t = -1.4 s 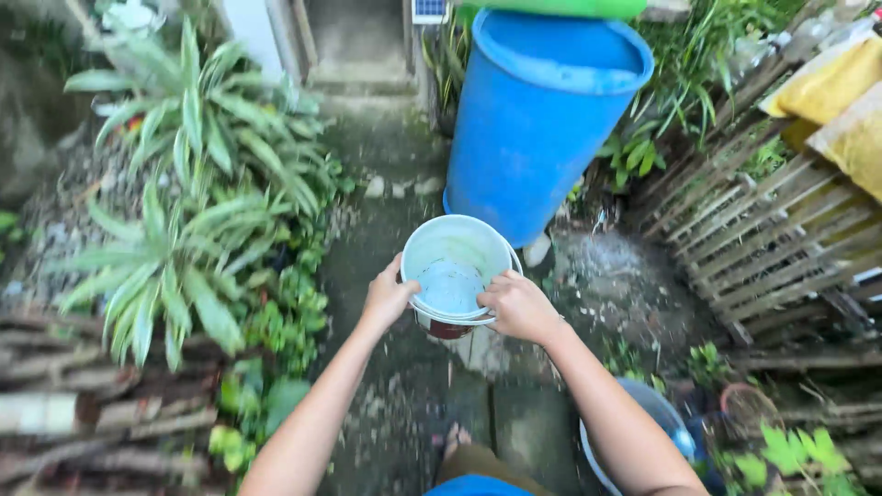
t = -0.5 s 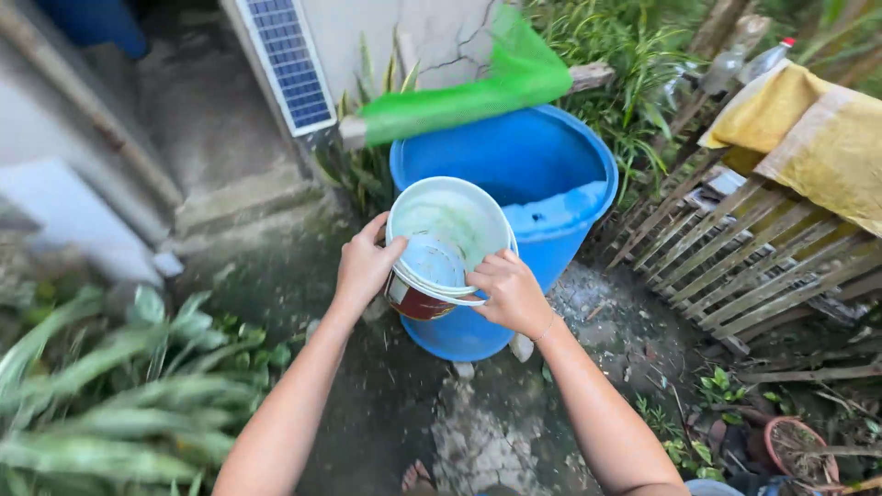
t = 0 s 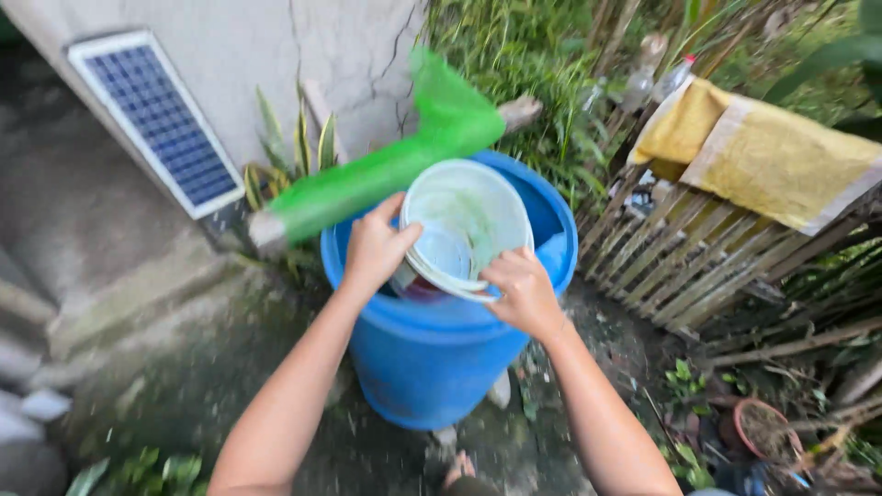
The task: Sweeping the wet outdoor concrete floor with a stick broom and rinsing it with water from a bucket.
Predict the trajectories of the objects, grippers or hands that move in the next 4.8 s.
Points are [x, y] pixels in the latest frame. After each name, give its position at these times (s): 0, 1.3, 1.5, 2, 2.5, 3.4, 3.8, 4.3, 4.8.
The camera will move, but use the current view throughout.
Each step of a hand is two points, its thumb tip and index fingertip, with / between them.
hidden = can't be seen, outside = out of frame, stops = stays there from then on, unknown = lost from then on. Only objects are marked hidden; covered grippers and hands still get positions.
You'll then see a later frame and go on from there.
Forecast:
white plastic paint bucket with red label: [463, 230] [448, 266] [442, 286] [426, 300] [433, 307] [470, 253] [481, 226] [541, 204] outside
left hand: [418, 222]/[403, 192] [458, 229]/[454, 237] [460, 249]/[456, 252] [427, 285]/[424, 292] unknown
right hand: [475, 291]/[487, 283] [458, 252]/[468, 247] [454, 267]/[463, 267] unknown

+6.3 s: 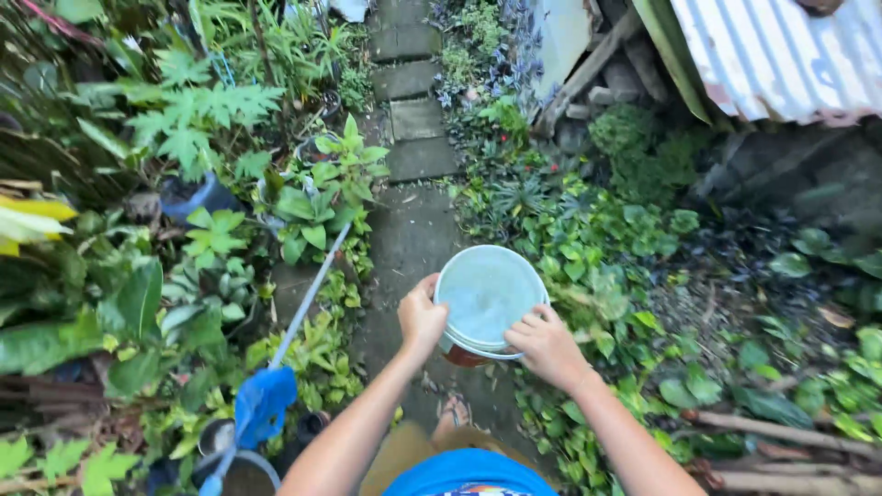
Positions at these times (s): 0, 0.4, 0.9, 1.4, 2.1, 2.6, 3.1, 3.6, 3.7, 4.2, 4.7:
white plastic paint bucket with red label: [488, 303] [470, 196] [434, 90] [434, 28] outside outside outside outside outside outside outside
left hand: [438, 302]/[436, 274] [432, 200]/[428, 180] [403, 98]/[401, 84] [407, 41]/[404, 31] outside outside outside outside outside outside outside
right hand: [512, 347]/[514, 343] [495, 228]/[492, 218] [451, 109]/[451, 101] [448, 41]/[448, 33] outside outside outside outside outside outside outside

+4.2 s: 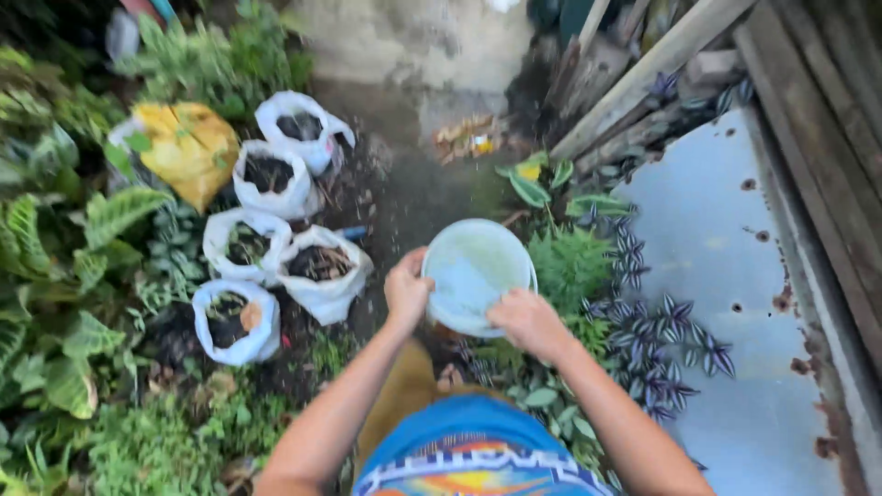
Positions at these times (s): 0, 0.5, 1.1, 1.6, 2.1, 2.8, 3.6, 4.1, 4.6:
white plastic paint bucket with red label: [477, 280] [469, 151] [463, 33] outside outside outside outside outside outside
left hand: [429, 293]/[429, 261] [431, 158]/[434, 136] [432, 39]/[435, 24] outside outside outside outside outside outside
right hand: [503, 334]/[500, 329] [484, 185]/[483, 178] [477, 56]/[476, 47] outside outside outside outside outside outside

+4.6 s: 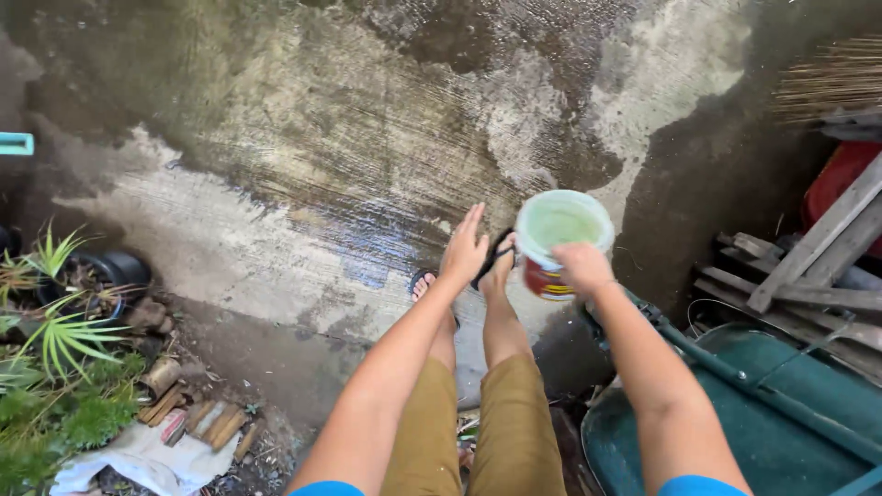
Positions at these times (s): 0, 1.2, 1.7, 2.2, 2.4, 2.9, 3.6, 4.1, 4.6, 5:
white plastic paint bucket with red label: [562, 244] [575, 137] [718, 133] outside outside outside outside outside [509, 167] [343, 152]
left hand: [484, 236]/[478, 201] [534, 118]/[523, 85] [578, 60]/[572, 31] outside outside outside outside outside [351, 188]/[342, 208] [286, 192]/[272, 214]
right hand: [566, 269]/[558, 260] [567, 175]/[572, 156] [681, 125]/[685, 125] [451, 3]/[451, 3] outside outside outside outside [490, 179]/[476, 178] [305, 164]/[307, 158]

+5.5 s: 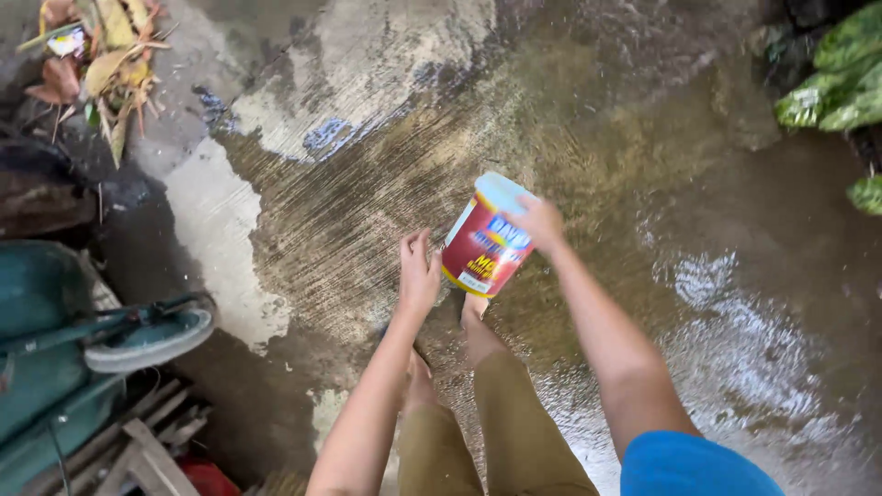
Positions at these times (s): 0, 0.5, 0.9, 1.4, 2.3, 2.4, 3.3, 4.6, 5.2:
white plastic paint bucket with red label: [489, 237] [388, 296] [316, 455] outside outside outside outside outside outside
brown stick broom with black band: [283, 484] [283, 484] [283, 484] [283, 484] [283, 484] [283, 484] [239, 495] [461, 341] [458, 291]
left hand: [435, 251]/[425, 230] [368, 335]/[353, 318] [316, 481]/[303, 468] outside outside outside outside outside outside
right hand: [501, 215]/[516, 208] [394, 333]/[392, 320] [341, 489]/[329, 484] outside outside outside outside outside [459, 484]/[463, 450]

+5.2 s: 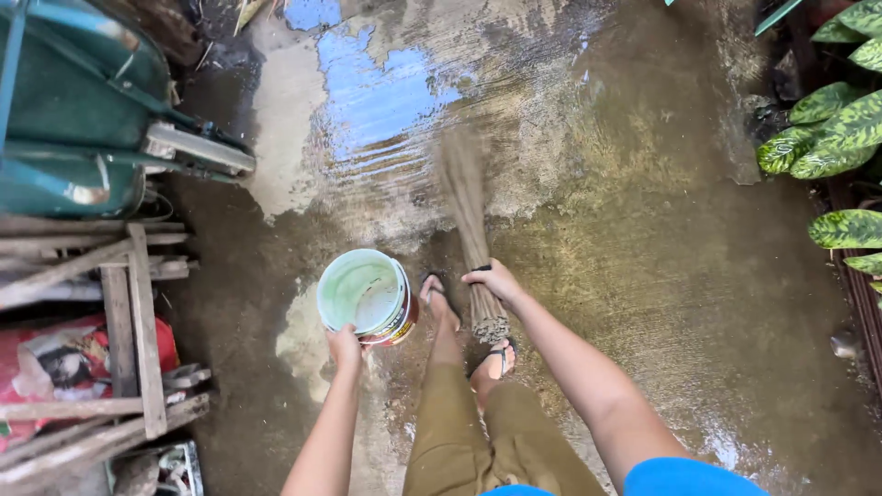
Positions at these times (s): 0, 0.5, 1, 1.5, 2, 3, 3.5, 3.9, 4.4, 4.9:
white plastic paint bucket with red label: [367, 298] [323, 225] [422, 174] [589, 115] [594, 112] [657, 126] [674, 119] [701, 80] outside [751, 19]
brown stick broom with black band: [471, 238] [356, 219] [416, 183] [668, 205] [516, 204] [644, 285] [596, 361] [525, 333] [645, 96] [557, 318]
left hand: [351, 324]/[341, 319] [308, 249]/[288, 246] [406, 184]/[387, 178] [571, 120]/[558, 106] [583, 107]/[567, 92] [645, 113]/[639, 97] [667, 96]/[660, 90] [694, 56]/[695, 52] outside outside
right hand: [464, 277]/[471, 266] [396, 238]/[393, 198] [498, 183]/[477, 156] [733, 210]/[748, 181] [655, 199]/[649, 183] [750, 288]/[762, 286] [650, 332]/[692, 358] [639, 212]/[630, 214] outside/[737, 34] [670, 175]/[658, 212]

